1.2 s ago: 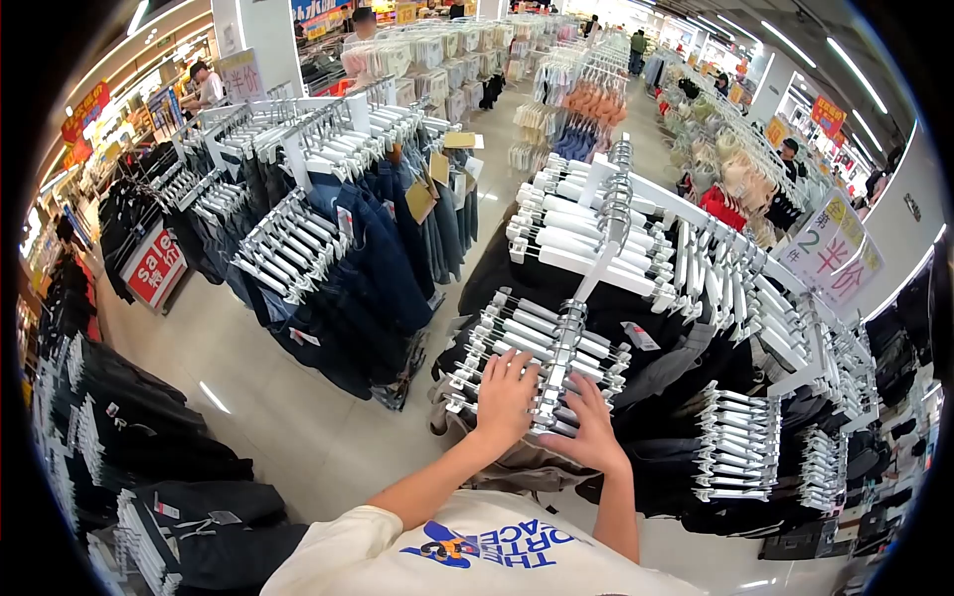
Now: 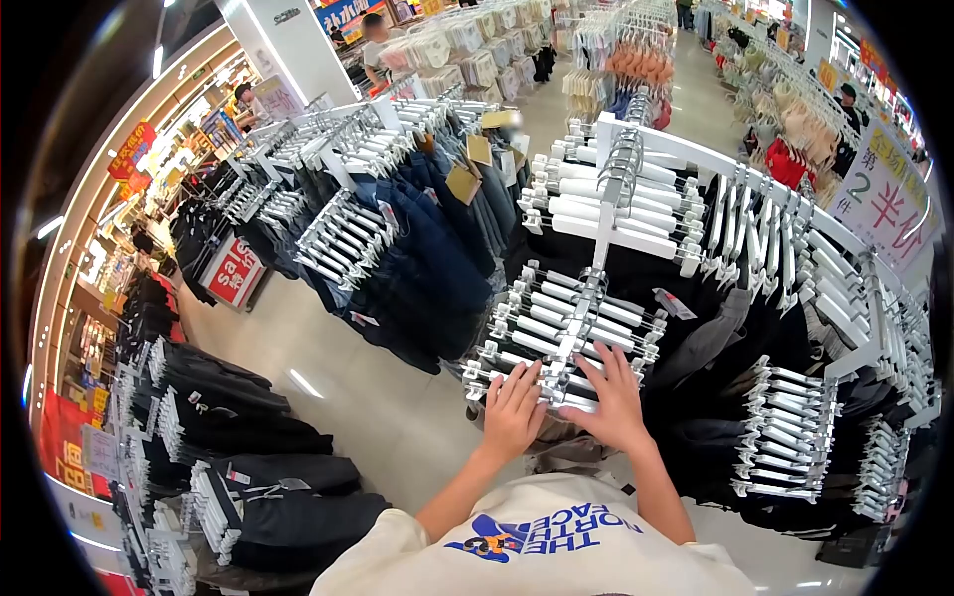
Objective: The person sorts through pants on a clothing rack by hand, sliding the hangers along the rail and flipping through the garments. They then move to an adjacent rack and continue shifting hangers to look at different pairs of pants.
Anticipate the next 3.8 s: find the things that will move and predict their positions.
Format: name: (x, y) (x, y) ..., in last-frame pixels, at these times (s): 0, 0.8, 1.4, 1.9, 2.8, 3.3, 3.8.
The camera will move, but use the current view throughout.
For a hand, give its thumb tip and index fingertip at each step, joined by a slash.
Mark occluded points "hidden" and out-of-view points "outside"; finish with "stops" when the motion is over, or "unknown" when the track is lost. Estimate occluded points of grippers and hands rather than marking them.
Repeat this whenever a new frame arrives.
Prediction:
left hand: (542, 402)/(537, 391) (537, 391)/(535, 376) (534, 391)/(532, 379) (536, 389)/(531, 367) (537, 385)/(534, 363) (535, 392)/(535, 374) (530, 389)/(536, 370)

